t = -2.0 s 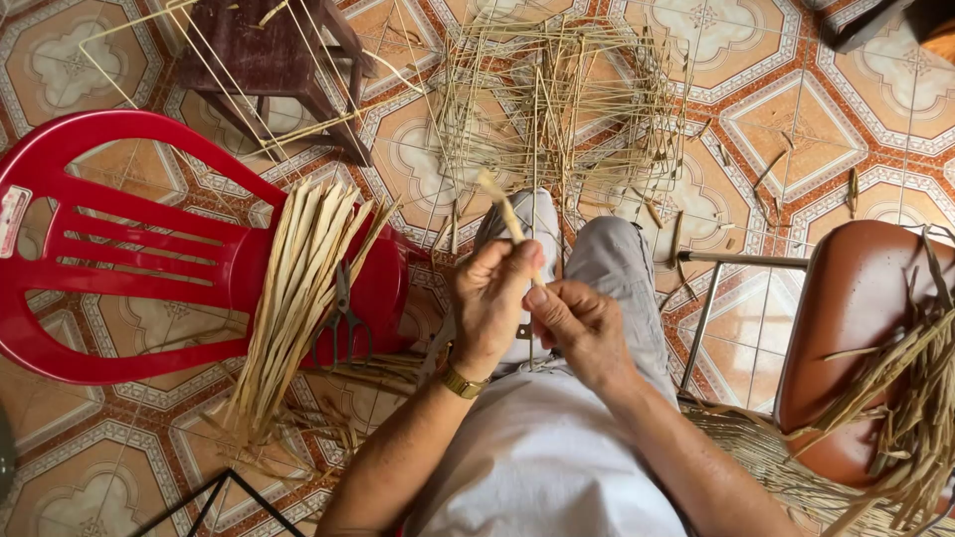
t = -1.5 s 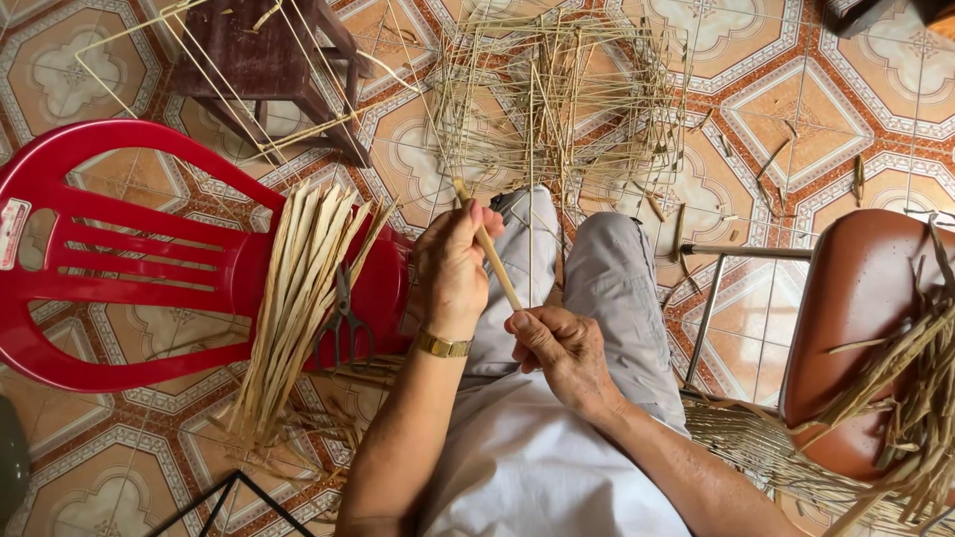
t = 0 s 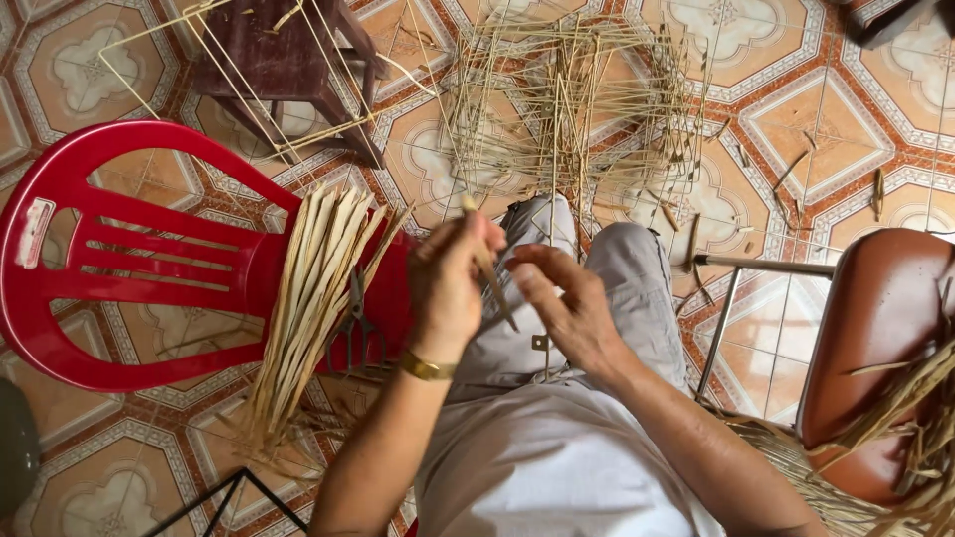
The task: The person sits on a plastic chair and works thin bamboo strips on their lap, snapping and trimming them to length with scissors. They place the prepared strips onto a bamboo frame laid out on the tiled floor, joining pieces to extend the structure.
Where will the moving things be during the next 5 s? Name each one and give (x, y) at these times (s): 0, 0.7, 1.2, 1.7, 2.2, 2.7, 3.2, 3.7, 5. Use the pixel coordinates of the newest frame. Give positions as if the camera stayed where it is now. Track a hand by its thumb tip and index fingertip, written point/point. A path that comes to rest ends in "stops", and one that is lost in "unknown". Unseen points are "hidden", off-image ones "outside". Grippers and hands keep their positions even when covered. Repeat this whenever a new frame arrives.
short flat dried fiber strip: (486, 265) (534, 392) (604, 322) (606, 308) (587, 317) (588, 326) (617, 319) (559, 326) (607, 235)
dark metal scissors: (355, 316) (359, 311) (361, 308) (366, 317) (548, 305) (516, 331) (374, 311) (375, 320) (375, 320)
narrow rod frame with metal tabs: (549, 286) (549, 286) (549, 286) (549, 286) (549, 286) (549, 286) (549, 286) (549, 286) (635, 238)
left hand: (471, 217)/(493, 233) (326, 204)/(327, 208) (375, 332)/(363, 335) (374, 337)/(373, 337) (553, 335)/(553, 303) (533, 319)/(533, 323) (380, 337)/(360, 319) (480, 295)/(487, 282) (586, 210)/(589, 219)
right hand: (531, 265)/(523, 250) (510, 353)/(505, 356) (595, 292)/(591, 286) (604, 288)/(598, 285) (582, 295)/(576, 293) (584, 295)/(576, 296) (617, 283)/(607, 289) (555, 300)/(547, 303) (625, 243)/(626, 219)

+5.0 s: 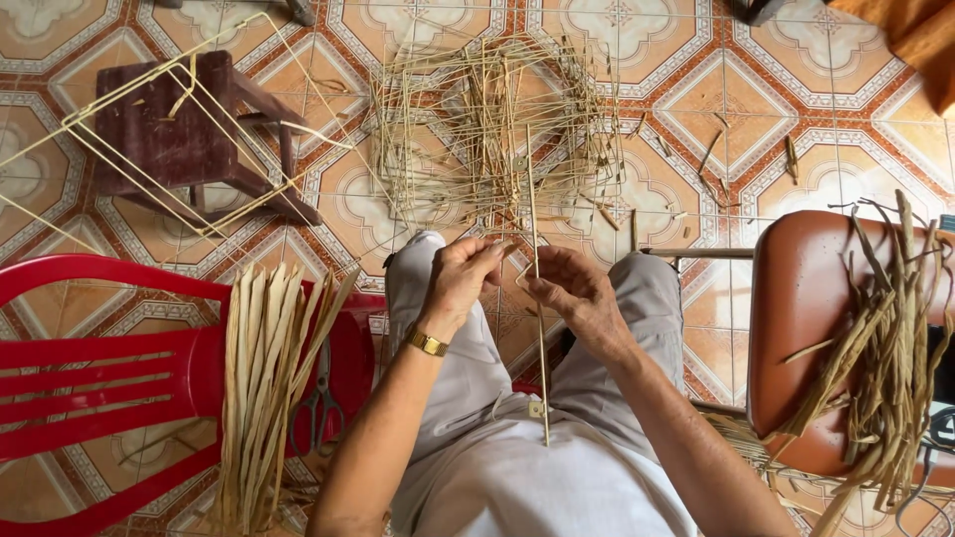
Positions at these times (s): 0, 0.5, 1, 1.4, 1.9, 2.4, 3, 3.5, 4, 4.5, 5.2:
short flat dried fiber strip: (524, 272) (536, 264) (548, 260) (516, 276) (525, 289) (545, 271) (552, 286) (528, 257) (526, 240) (522, 236) (569, 267)
narrow rod frame with metal tabs: (537, 286) (547, 279) (555, 274) (558, 271) (558, 276) (563, 276) (567, 278) (573, 278) (570, 279) (574, 279) (581, 276)
left hand: (501, 249)/(507, 256) (538, 249)/(542, 257) (546, 251)/(542, 256) (490, 297)/(495, 307) (513, 313)/(522, 316) (558, 284)/(551, 276) (541, 283)/(549, 294) (492, 229)/(493, 249) (542, 259)/(550, 262) (544, 258)/(549, 267) (562, 290)/(572, 276)
right hand: (537, 283)/(539, 253) (549, 280)/(544, 264) (565, 254)/(557, 266) (559, 253)/(552, 265) (560, 256)/(556, 268) (566, 257)/(558, 265) (568, 258)/(568, 272) (573, 261)/(569, 275) (578, 260)/(570, 275) (587, 257)/(574, 272) (597, 250)/(584, 253)

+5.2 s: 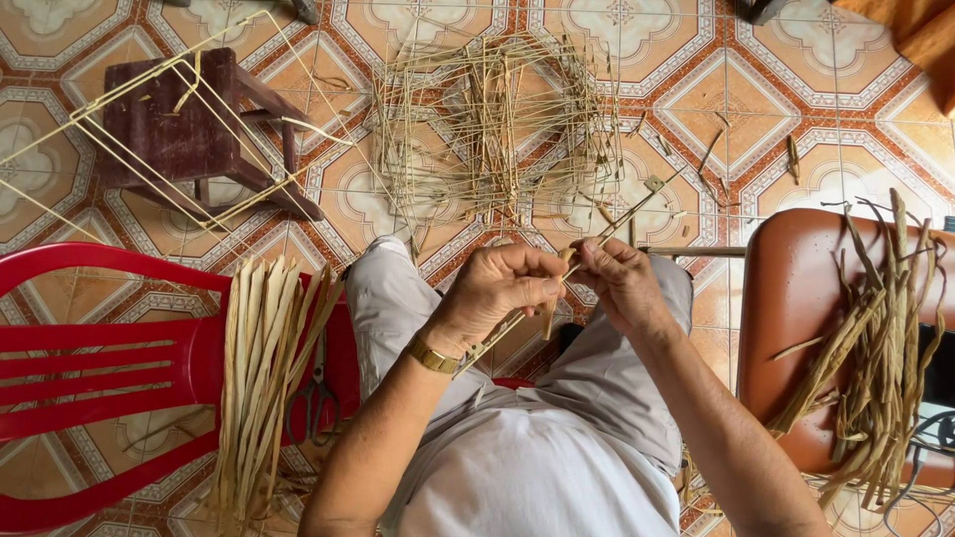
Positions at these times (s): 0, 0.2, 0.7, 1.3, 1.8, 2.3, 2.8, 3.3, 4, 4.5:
short flat dried fiber strip: (561, 263) (549, 250) (562, 264) (531, 263) (578, 275) (561, 277) (524, 246) (538, 276) (534, 271) (536, 278)
narrow rod frame with metal tabs: (570, 272) (573, 275) (578, 275) (575, 289) (574, 290) (566, 283) (549, 290) stops
left hand: (552, 286)/(563, 271) (546, 256)/(533, 218) (566, 277)/(567, 273) (504, 244)/(494, 263) (575, 276)/(572, 264) (564, 285)/(557, 315) (515, 225)/(526, 281) (538, 250)/(534, 259) (518, 271)/(521, 260) (533, 277)/(538, 290)
right hand: (591, 247)/(578, 249) (578, 262)/(571, 268) (583, 265)/(574, 267) (592, 275)/(583, 281) (589, 265)/(636, 238) (573, 265)/(569, 263) (552, 273)/(548, 276) (553, 275)/(554, 281) (555, 280)/(547, 283) (536, 298)/(532, 281)

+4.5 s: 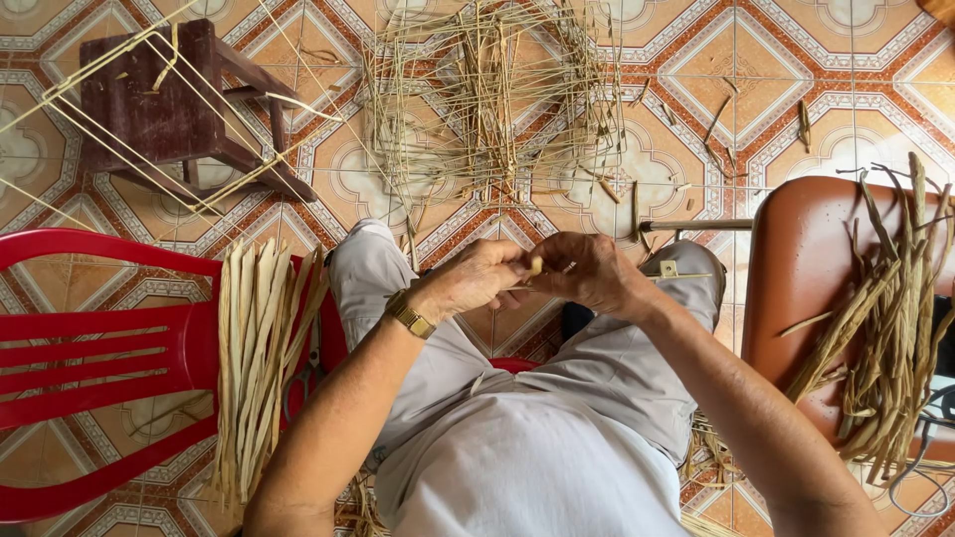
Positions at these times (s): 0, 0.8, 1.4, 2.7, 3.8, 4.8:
short flat dried fiber strip: (536, 265) (548, 276) (552, 278) (503, 257) (528, 271) (532, 256)
narrow rod frame with metal tabs: (552, 279) (552, 285) (552, 287) (537, 288) (525, 267) (537, 267)
left hand: (532, 264)/(537, 277) (533, 273)/(544, 266) (540, 268)/(543, 254) (471, 223)/(474, 211) (530, 277)/(529, 297) (521, 266)/(522, 261)
right hand: (535, 286)/(532, 268) (540, 288)/(541, 276) (541, 288)/(545, 276) (538, 288)/(534, 283) (533, 247)/(525, 250) (536, 251)/(529, 252)

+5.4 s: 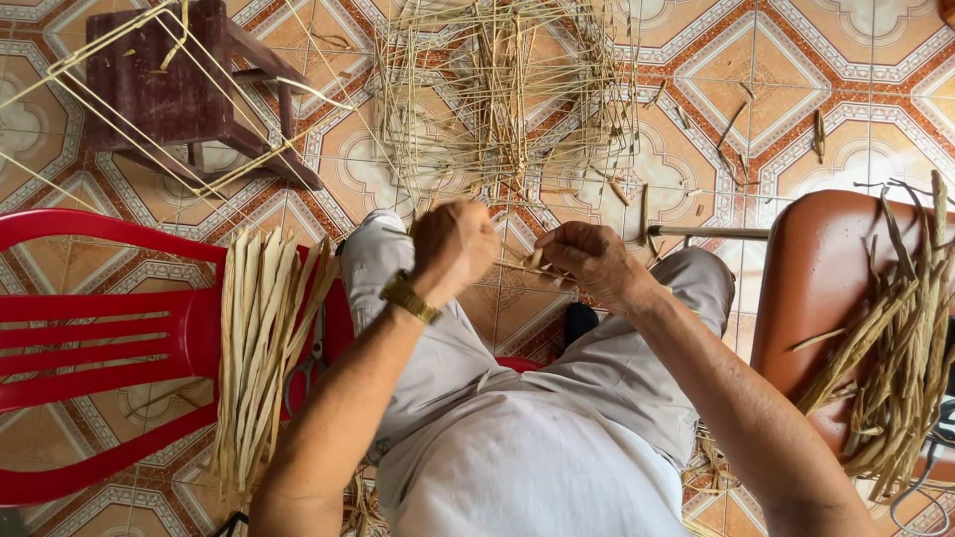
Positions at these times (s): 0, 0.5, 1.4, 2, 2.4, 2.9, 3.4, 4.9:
short flat dried fiber strip: (530, 260) (519, 236) (544, 271) (533, 263) (541, 262) (537, 262) (535, 253) (537, 249)
left hand: (489, 230)/(485, 244) (497, 229)/(490, 236) (537, 269)/(536, 283) (529, 245)/(513, 201) (549, 274)/(528, 282) (522, 285)/(524, 265) (536, 260)/(542, 256) (514, 242)/(512, 236)
right hand: (547, 248)/(538, 255) (546, 234)/(543, 244) (546, 236)/(541, 245) (541, 246)/(540, 251) (546, 239)/(541, 247) (544, 259)/(540, 253) (543, 251)/(546, 241) (551, 237)/(552, 242)

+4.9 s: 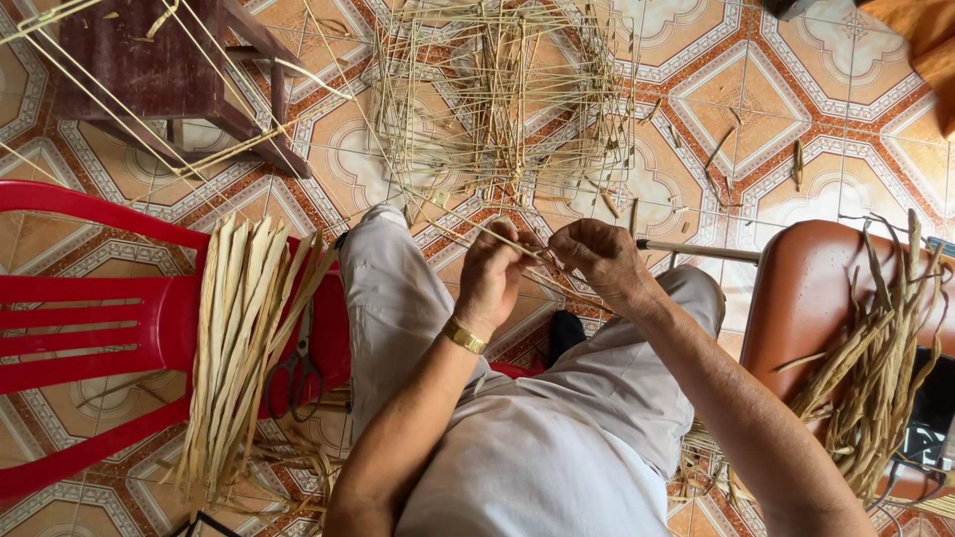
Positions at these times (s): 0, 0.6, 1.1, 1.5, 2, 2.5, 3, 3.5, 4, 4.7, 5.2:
short flat dried fiber strip: (540, 254) (535, 258) (538, 257) (542, 250) (557, 269) (542, 253) (542, 250) (536, 251) (540, 246) (541, 217) (547, 213)
left hand: (517, 245)/(516, 238) (487, 266)/(480, 260) (539, 232)/(523, 238) (533, 258)/(526, 259) (560, 285)/(553, 272) (547, 270)/(553, 261) (539, 246)/(536, 233) (525, 246)/(537, 247) (545, 263)/(553, 259) (514, 232)/(525, 213) (528, 225)/(545, 210)
right hand: (556, 243)/(556, 247) (549, 242)/(535, 248) (549, 247)/(541, 260) (563, 242)/(552, 238) (556, 260)/(550, 252) (545, 248)/(564, 246) (556, 254)/(557, 252) (550, 257)/(540, 254) (551, 234)/(554, 253) (553, 237)/(547, 240) (547, 246)/(540, 241)

